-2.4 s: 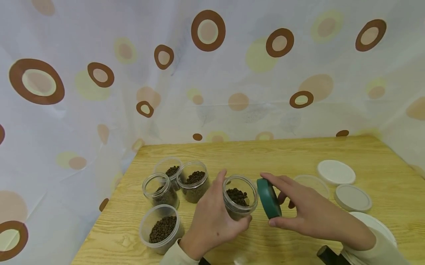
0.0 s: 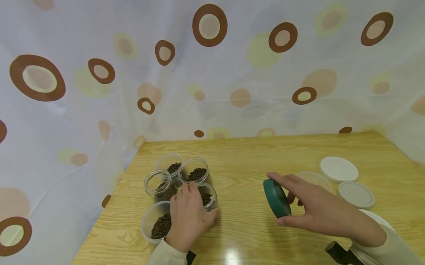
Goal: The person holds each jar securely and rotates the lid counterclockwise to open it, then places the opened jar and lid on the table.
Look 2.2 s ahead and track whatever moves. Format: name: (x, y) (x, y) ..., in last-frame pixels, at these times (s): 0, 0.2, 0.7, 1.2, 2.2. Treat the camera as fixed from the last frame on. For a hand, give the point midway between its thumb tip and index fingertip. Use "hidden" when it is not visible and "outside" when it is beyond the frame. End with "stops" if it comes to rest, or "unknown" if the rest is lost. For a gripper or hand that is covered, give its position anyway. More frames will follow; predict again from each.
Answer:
clear glass jar of coffee beans: (205, 199) (203, 199) (201, 198) (191, 197) (191, 197)
dark green jar lid: (277, 199) (278, 201) (280, 206) (295, 211) (313, 211)
left hand: (212, 194) (209, 194) (210, 191) (240, 200) (239, 199)
right hand: (274, 193) (275, 195) (276, 200) (289, 208) (315, 218)

